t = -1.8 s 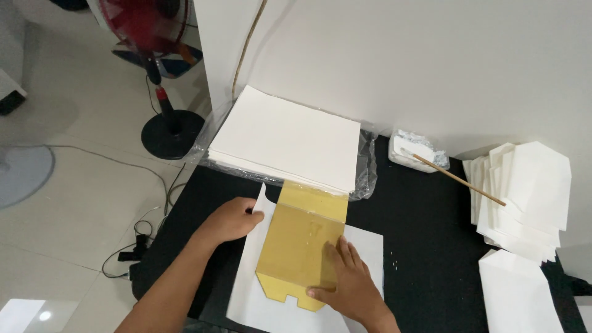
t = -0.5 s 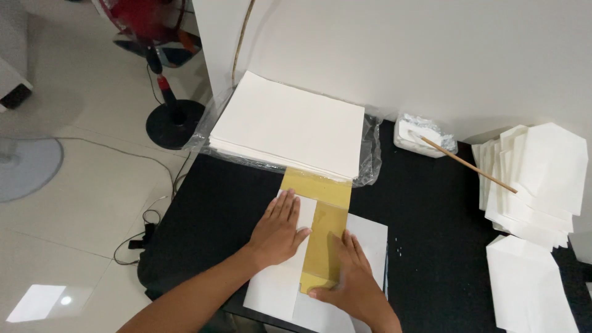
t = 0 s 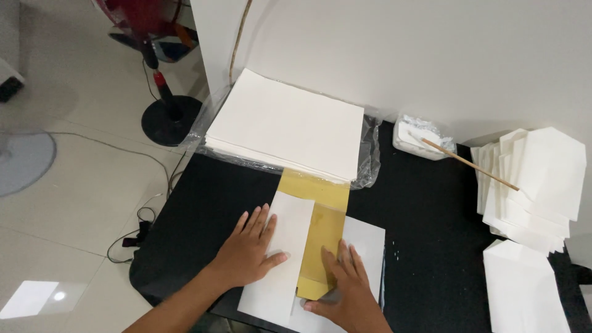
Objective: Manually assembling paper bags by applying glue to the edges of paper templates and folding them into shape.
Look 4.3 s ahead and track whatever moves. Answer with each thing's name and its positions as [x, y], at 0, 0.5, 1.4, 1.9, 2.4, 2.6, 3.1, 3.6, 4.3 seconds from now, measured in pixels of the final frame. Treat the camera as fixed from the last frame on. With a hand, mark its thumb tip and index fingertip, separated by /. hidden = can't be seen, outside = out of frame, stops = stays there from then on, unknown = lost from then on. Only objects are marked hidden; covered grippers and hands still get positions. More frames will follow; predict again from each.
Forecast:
left hand: [287, 256]/[276, 216] [289, 255]/[276, 213] [293, 271]/[292, 208] [295, 275]/[293, 209] [295, 279]/[296, 211] [297, 278]/[297, 210] [297, 280]/[300, 209] [299, 284]/[296, 211] [268, 324]/[261, 285]
right hand: [300, 305]/[323, 251] [308, 299]/[335, 237] [306, 307]/[335, 241] [308, 292]/[335, 235] [308, 282]/[334, 226] [308, 282]/[335, 226] [307, 285]/[334, 227] [302, 231]/[320, 228] [300, 227]/[321, 224]

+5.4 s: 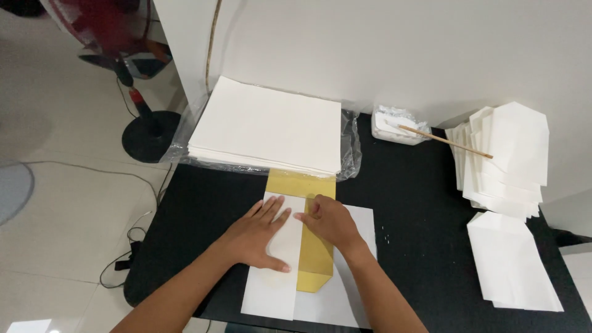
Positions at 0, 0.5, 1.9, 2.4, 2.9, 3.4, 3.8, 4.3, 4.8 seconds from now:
left hand: [292, 274]/[290, 212] [303, 271]/[291, 210] [300, 288]/[293, 212] [300, 290]/[293, 210] [301, 286]/[293, 208] [306, 272]/[300, 212] [304, 276]/[300, 216] [303, 248]/[301, 218] [307, 244]/[306, 214]
right hand: [299, 218]/[314, 216] [300, 216]/[313, 216] [346, 232]/[345, 247] [318, 229]/[316, 249] [304, 235]/[305, 250] [308, 239]/[302, 249] [328, 234]/[329, 216] [332, 226]/[333, 206] [330, 225]/[335, 202]

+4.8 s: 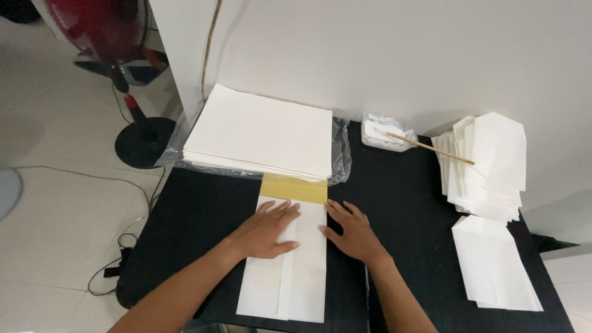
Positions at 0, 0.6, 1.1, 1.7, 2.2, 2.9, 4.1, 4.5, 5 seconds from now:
white paper sheet: [287, 258] [286, 257] [286, 257] [288, 257] [289, 255] [290, 257] [303, 262] [303, 260] [311, 255]
left hand: [299, 245]/[298, 216] [297, 263]/[299, 213] [293, 269]/[299, 212] [291, 275]/[298, 211] [289, 282]/[284, 243] [277, 303]/[273, 269] [356, 279]/[363, 257] [352, 283]/[352, 264] [350, 284]/[354, 262]
right hand: [321, 227]/[326, 205] [319, 248]/[321, 222] [319, 300]/[321, 253] [322, 326]/[316, 298] [308, 304]/[306, 276] [288, 314]/[293, 275] [344, 304]/[356, 277] [355, 297]/[363, 275] [424, 169]/[423, 173]

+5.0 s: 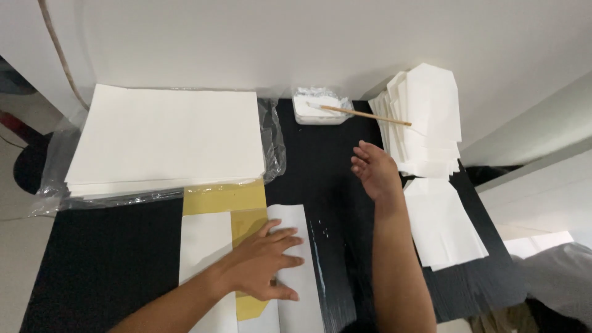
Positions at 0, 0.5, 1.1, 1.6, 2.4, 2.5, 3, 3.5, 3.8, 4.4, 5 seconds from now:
white paper sheet: [252, 275] [249, 252] [248, 254] [248, 261] [253, 278] stops
wooden glue brush: [361, 114] [362, 111] [375, 103] [405, 99] [373, 183] [373, 176] [355, 182] [351, 189] [364, 201] [363, 209] [359, 207]
left hand: [298, 299]/[304, 265] [286, 282]/[303, 252] [295, 287]/[302, 254] [297, 285]/[301, 244] [299, 286]/[306, 246] stops
right hand: [360, 144]/[361, 146] [369, 109]/[368, 113] [389, 97]/[382, 102] [430, 94]/[413, 104] [370, 180]/[362, 182] [368, 174]/[360, 177] [348, 181]/[345, 183] [343, 188]/[340, 190] [359, 199]/[354, 200] [359, 206]/[355, 207] [345, 204]/[336, 195]

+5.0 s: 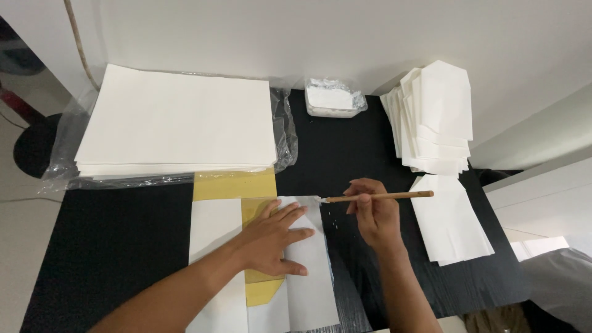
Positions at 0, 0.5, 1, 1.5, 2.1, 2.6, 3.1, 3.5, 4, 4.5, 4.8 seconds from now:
wooden glue brush: [376, 197] [390, 204] [377, 204] [373, 207] [388, 193] [366, 156] [389, 184] [379, 212] [378, 212] [381, 213] [384, 214]
right hand: [362, 193]/[352, 184] [365, 197]/[356, 201] [350, 199]/[345, 204] [347, 199]/[343, 206] [360, 189]/[351, 201] [345, 158]/[336, 179] [361, 180]/[353, 188] [353, 207]/[347, 212] [349, 206]/[342, 212] [349, 207]/[346, 209] [352, 211]/[348, 217]

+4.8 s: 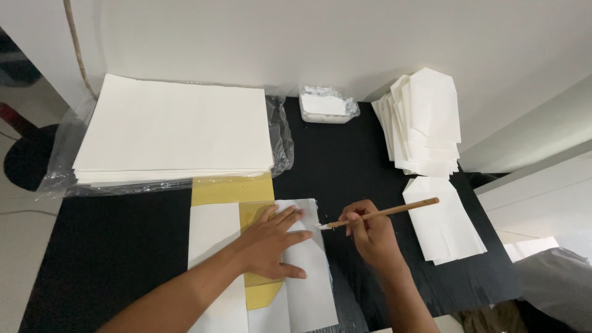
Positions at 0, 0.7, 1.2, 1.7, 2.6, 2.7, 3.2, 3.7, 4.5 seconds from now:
wooden glue brush: [379, 214] [381, 221] [379, 220] [389, 226] [373, 218] [381, 217] [384, 208] [388, 219] [410, 261]
left hand: [309, 275]/[315, 236] [309, 276]/[309, 223] [308, 276]/[308, 224] [310, 281]/[305, 229] [308, 275]/[308, 224] stops
right hand: [349, 211]/[344, 218] [343, 222]/[343, 222] [341, 221]/[343, 220] [346, 225]/[347, 226] [340, 230]/[343, 235] [343, 232]/[346, 236] [341, 220]/[343, 226] [342, 230]/[343, 236] [358, 254]/[355, 250]

